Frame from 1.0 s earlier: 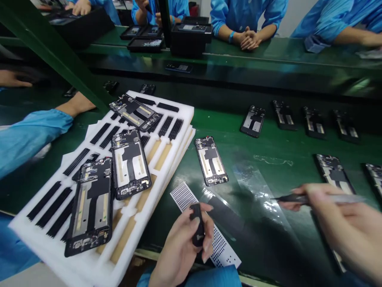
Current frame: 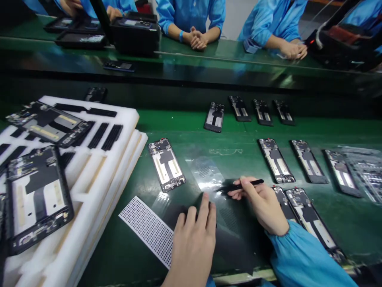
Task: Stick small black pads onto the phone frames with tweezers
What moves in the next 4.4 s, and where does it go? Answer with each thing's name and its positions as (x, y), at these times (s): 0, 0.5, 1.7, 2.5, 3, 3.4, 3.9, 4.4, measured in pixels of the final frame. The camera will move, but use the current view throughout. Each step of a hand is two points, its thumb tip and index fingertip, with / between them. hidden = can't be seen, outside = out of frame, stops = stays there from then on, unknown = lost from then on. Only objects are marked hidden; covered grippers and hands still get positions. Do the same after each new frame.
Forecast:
black tweezers: (240, 187) (232, 167) (254, 182) (257, 204) (248, 145) (198, 180) (224, 180) (239, 247)
stack of small black plastic covers: hidden hidden (201, 186) (214, 213) (164, 196) (177, 185) (170, 186) (166, 279)
clear film strip with pads: (216, 195) (220, 197) (207, 174) (207, 174) (207, 174) (204, 169) (208, 177) (208, 177)
white sheet of black dots: (152, 233) (152, 233) (152, 233) (152, 233) (152, 233) (152, 233) (152, 233) (166, 244)
left hand: (196, 225)/(211, 203) (183, 204)/(201, 180) (206, 187)/(211, 185) (217, 203)/(228, 201) (162, 204)/(165, 183) (172, 191)/(179, 181) (175, 190)/(181, 177) outside/(160, 259)
right hand: (239, 178)/(233, 186) (229, 159)/(223, 166) (250, 175)/(237, 184) (252, 198)/(238, 199) (238, 133)/(230, 137) (205, 179)/(191, 182) (218, 183)/(207, 186) (228, 250)/(220, 254)

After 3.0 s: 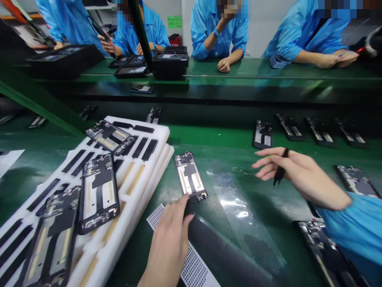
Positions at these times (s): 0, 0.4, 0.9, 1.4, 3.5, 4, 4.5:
black tweezers: (281, 167) (222, 196) (251, 201) (270, 284) (193, 144) (195, 149) (196, 148)
stack of small black plastic covers: (189, 207) (200, 198) (193, 198) outside hidden hidden hidden
clear film strip with pads: (244, 219) (226, 185) (233, 202) stops
white sheet of black dots: (186, 259) (186, 259) (186, 259) (185, 257) (171, 251) stops
left hand: (186, 214)/(190, 195) (195, 203)/(202, 195) (198, 203)/(204, 190) outside/(181, 272) (200, 199)/(204, 190) unknown
right hand: (269, 153)/(258, 157) (229, 197)/(214, 197) (244, 204)/(231, 205) (255, 283)/(245, 285) (187, 142)/(186, 155) (190, 150)/(185, 154) (191, 150)/(183, 150)

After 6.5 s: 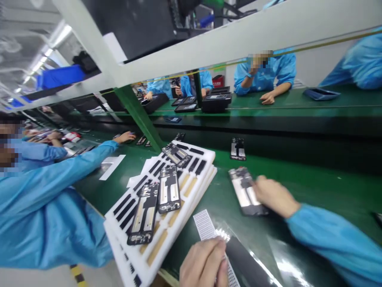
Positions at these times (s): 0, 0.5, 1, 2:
black phone frame: (247, 191) (284, 155) stops
black phone frame: (238, 148) (244, 156) (251, 164) (323, 214)
black phone frame: (169, 188) (169, 188) (168, 185) (168, 179)
left hand: (215, 254)/(224, 245) (143, 250)/(145, 235) (184, 199)/(170, 183) (181, 191)/(175, 187)

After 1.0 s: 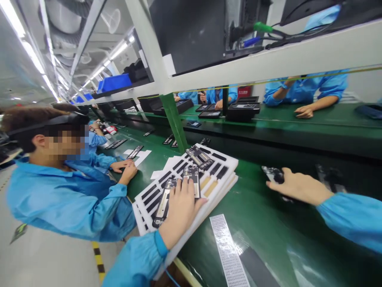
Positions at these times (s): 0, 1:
black phone frame: (278, 180) (377, 259)
left hand: (204, 198)/(193, 181) (203, 190)/(197, 186)
right hand: (267, 180)/(279, 176) (381, 262)/outside

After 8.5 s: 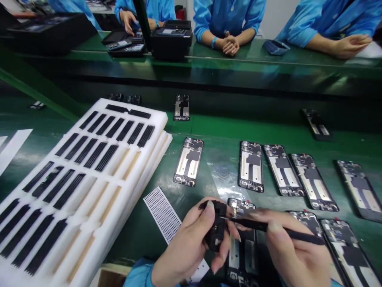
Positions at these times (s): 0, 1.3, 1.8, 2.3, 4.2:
black tweezers: (275, 230) (306, 286) (231, 264) (228, 265) outside
stack of small black plastic covers: (215, 226) (198, 261) hidden hidden (234, 282)
white sheet of black dots: (167, 219) (167, 219) (180, 228) (179, 230) (169, 225)
left hand: (210, 201)/(229, 212) (206, 266)/(212, 241) outside/(195, 259) outside/(195, 259) (218, 270)/(240, 262)
right hand: (268, 220)/(252, 219) (291, 270)/(274, 267) (220, 260)/(212, 263) (218, 263)/(208, 266) outside/(291, 275)

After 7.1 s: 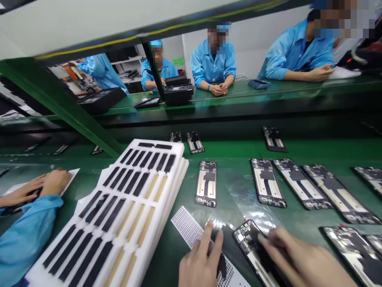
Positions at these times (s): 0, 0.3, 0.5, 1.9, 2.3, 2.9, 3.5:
black tweezers: (266, 239) (246, 209) (242, 213) (302, 256) (275, 207) (285, 213) (288, 230)
stack of small black plastic covers: (221, 265) (223, 264) (224, 266) (218, 244) (224, 237) (232, 227) (246, 231)
white sheet of black dots: (200, 243) (202, 245) (202, 246) (198, 229) stops
black phone frame: (258, 254) (271, 269) stops
left hand: (200, 261)/(219, 234) (200, 263)/(221, 231) (201, 262)/(221, 231) (215, 231)/(218, 226) (225, 235)/(241, 213) (237, 223)/(233, 211) (254, 230)/(257, 227)
right hand: (266, 236)/(271, 247) (243, 196)/(237, 211) (236, 208)/(235, 217) (293, 231)/(276, 224) (273, 198)/(263, 202) (281, 209)/(268, 211) (288, 227)/(274, 228)

